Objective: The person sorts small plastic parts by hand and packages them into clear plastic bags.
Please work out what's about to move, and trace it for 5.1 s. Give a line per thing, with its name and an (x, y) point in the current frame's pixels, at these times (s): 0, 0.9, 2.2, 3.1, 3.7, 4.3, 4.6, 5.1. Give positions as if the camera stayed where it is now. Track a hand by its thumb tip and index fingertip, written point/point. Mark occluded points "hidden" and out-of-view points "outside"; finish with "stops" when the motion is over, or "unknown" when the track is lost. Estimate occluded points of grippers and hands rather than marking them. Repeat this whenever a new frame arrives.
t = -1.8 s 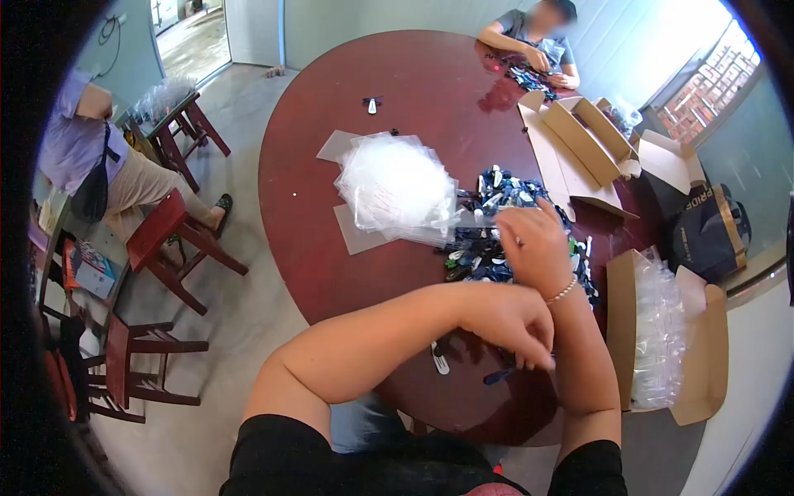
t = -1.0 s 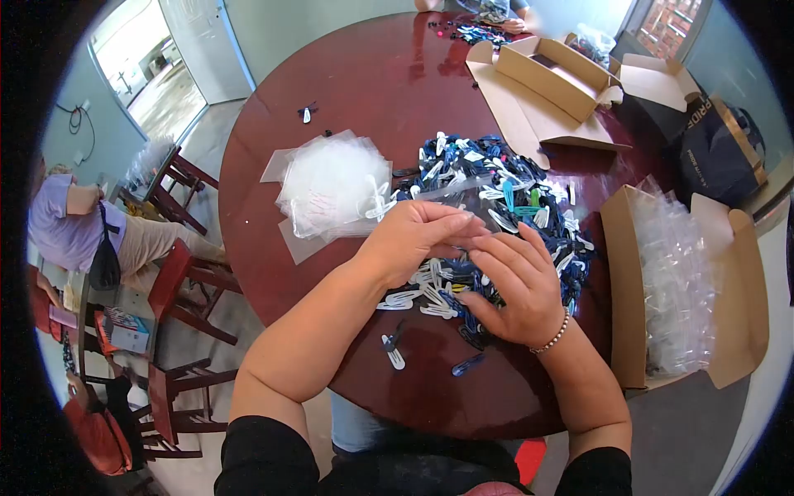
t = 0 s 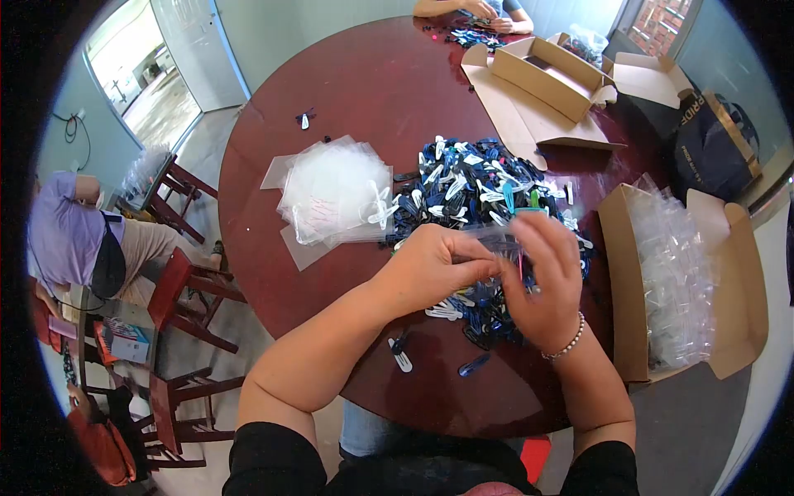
small clear plastic bag: (494, 244) (501, 258) (493, 258) (493, 259) (478, 258) (484, 258) (486, 255) (486, 247)
left hand: (490, 272)/(495, 269) (488, 281)/(486, 283) (469, 257)/(484, 241) (465, 278)/(503, 236) (467, 274)/(494, 238) (464, 279)/(494, 242) (471, 266)/(480, 228) (471, 262)/(476, 224)
right hand: (511, 256)/(515, 224) (510, 272)/(518, 260) (494, 299)/(476, 267) (477, 305)/(464, 283) (480, 302)/(473, 275) (477, 304)/(472, 284) (535, 279)/(541, 255) (565, 341)/(588, 306)

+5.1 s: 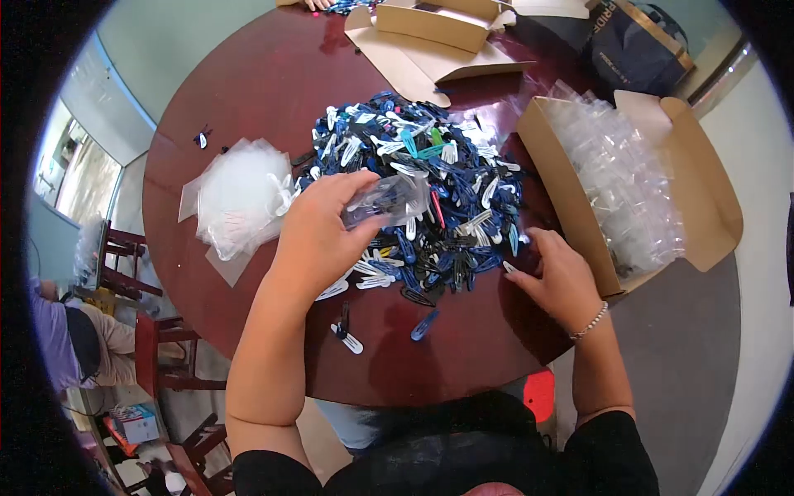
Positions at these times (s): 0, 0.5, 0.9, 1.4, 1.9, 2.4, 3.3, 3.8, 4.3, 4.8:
small clear plastic bag: (390, 201) (377, 188) (348, 168) (353, 174) (356, 174) (345, 171) (340, 164) (345, 168) (345, 169) (355, 173)
left hand: (379, 222)/(371, 181) (367, 209)/(356, 171) (348, 190)/(332, 160) (355, 193)/(340, 164) (356, 196)/(342, 167) (353, 192)/(338, 163) (347, 182)/(330, 156) (353, 185)/(336, 158) (350, 186)/(334, 157) (359, 191)/(343, 164)
right hand: (516, 273)/(530, 230) (458, 214)/(473, 164) (417, 170)/(412, 126) (471, 155)/(458, 150) (485, 164)/(500, 155) (429, 181)/(437, 137) (482, 152)/(476, 134) (500, 154)/(499, 148) (479, 168)/(479, 157) (478, 151)/(478, 146)

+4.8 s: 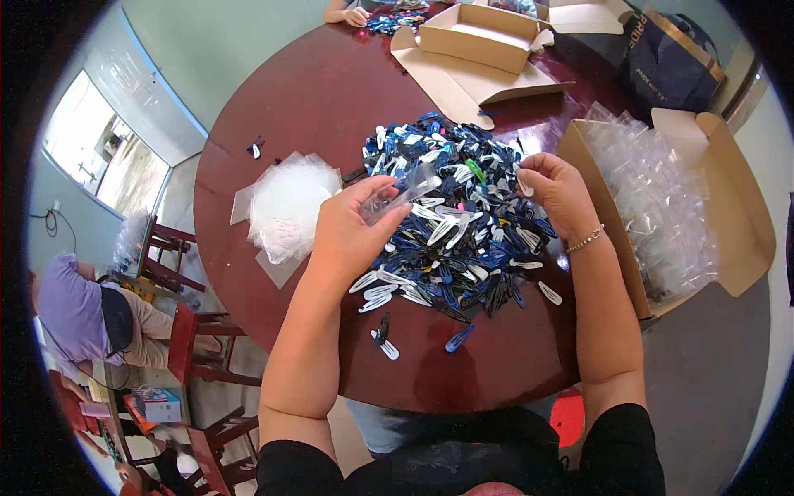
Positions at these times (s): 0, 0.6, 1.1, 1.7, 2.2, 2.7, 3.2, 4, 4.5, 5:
small clear plastic bag: (402, 192) (404, 194) (407, 197) (406, 197) (406, 197) (424, 222) (394, 184) (400, 183) (400, 182) (372, 165)
white snap hair clip: (524, 184) (524, 175) (507, 190) hidden hidden hidden hidden hidden hidden hidden
left hand: (405, 209)/(391, 183) (406, 212)/(394, 185) (408, 213)/(394, 187) (408, 213)/(396, 186) (406, 211)/(394, 184) (426, 236)/(418, 194) (402, 207)/(387, 176) (401, 207)/(385, 176) (401, 205)/(386, 178) (378, 190)/(363, 167)
right hand: (518, 173)/(519, 169) (523, 167)/(517, 162) (507, 181)/(503, 171) (530, 180)/(525, 178) (540, 203)/(543, 197) (457, 232)/(455, 216) (475, 225)/(467, 210) (454, 309)/(442, 300) (411, 333)/(407, 322) (465, 217)/(463, 206)

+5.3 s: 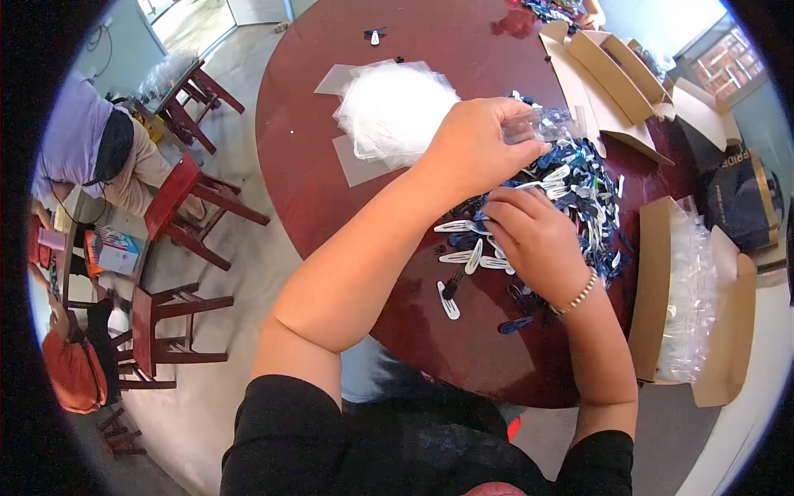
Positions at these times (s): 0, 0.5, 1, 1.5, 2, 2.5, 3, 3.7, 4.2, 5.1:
small clear plastic bag: (543, 125) (527, 112) (542, 134) (515, 87) (516, 91) (512, 83) (512, 85) (518, 103) (571, 213) (554, 175)
left hand: (542, 149)/(530, 120) (532, 132)/(515, 104) (530, 154)/(524, 119) (512, 113)/(493, 87) (514, 115)/(497, 90) (515, 110)/(497, 89) (519, 109)/(507, 91) (534, 106)/(541, 125) (554, 222)/(564, 184) (551, 190)/(548, 157)
right hand: (495, 223)/(491, 211) (505, 172)/(501, 157) (573, 148)/(574, 125) (478, 193)/(474, 179) (453, 182)/(454, 170) (451, 172)/(454, 167) (432, 170)/(434, 164) (555, 236)/(551, 225) (609, 239)/(615, 230) (570, 239)/(574, 223)

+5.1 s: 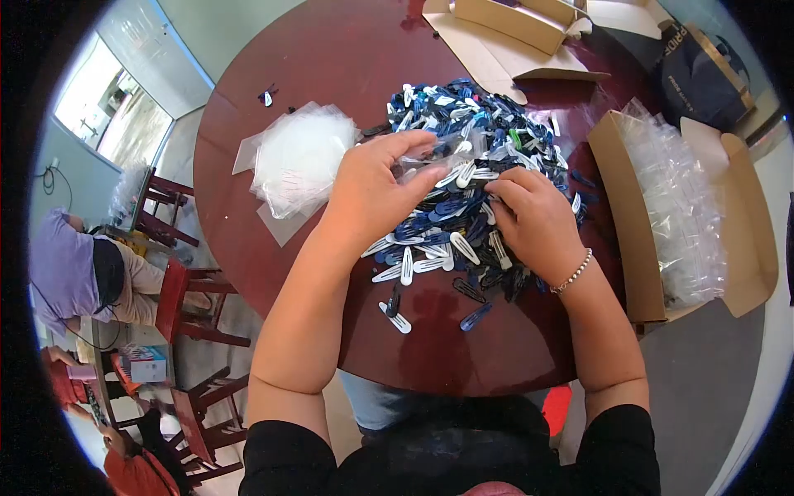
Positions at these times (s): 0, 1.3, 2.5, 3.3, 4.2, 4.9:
small clear plastic bag: (440, 155) (461, 187) (563, 174) hidden hidden hidden
black smartphone: hidden hidden hidden (647, 324) (622, 354) (612, 346)
left hand: (441, 172)/(428, 140) (453, 202)/(452, 156) (469, 231)/(486, 190) (471, 218)/(481, 188) (480, 215)/(489, 195) (484, 229)/(495, 206)
right hand: (498, 208)/(493, 191) (502, 203)/(491, 178) (597, 177)/(596, 171) (669, 325)/(694, 313) (606, 396)/(649, 373) (592, 377)/(635, 348)

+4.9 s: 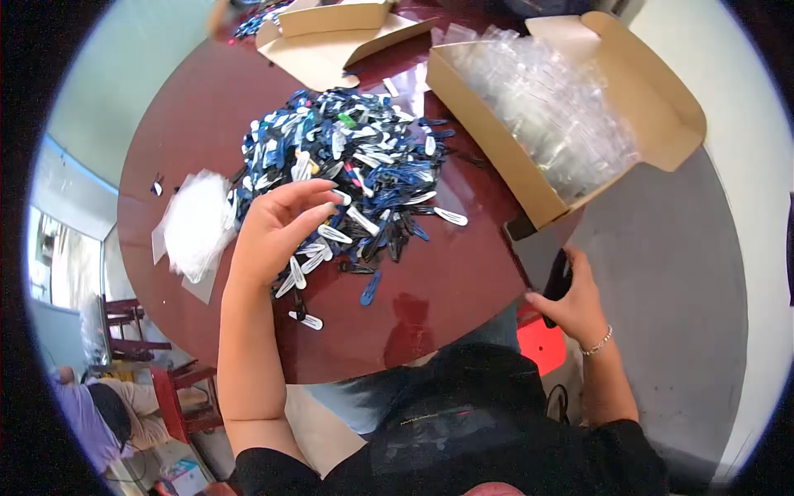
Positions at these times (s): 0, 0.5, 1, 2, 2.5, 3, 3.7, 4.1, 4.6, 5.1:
black smartphone: (538, 258) (535, 266) (578, 268) (582, 260) (580, 261) (570, 228) (577, 218) (577, 218) hidden hidden
left hand: (325, 211)/(331, 187) (327, 213)/(332, 187) (325, 215)/(332, 188) (394, 227)/(398, 198) (556, 235)/(553, 209) (575, 207)/(566, 196) (498, 235)/(513, 177) (304, 187)/(276, 147) (320, 208)/(313, 167) (343, 227)/(309, 143)
right hand: (532, 296)/(567, 248) (527, 311)/(567, 252) (565, 305)/(605, 264) (572, 303)/(605, 257) (566, 312)/(599, 254) (549, 271)/(580, 232) (580, 234)/(635, 210) (436, 224)/(479, 144) (339, 214)/(311, 151) (336, 220)/(323, 131)

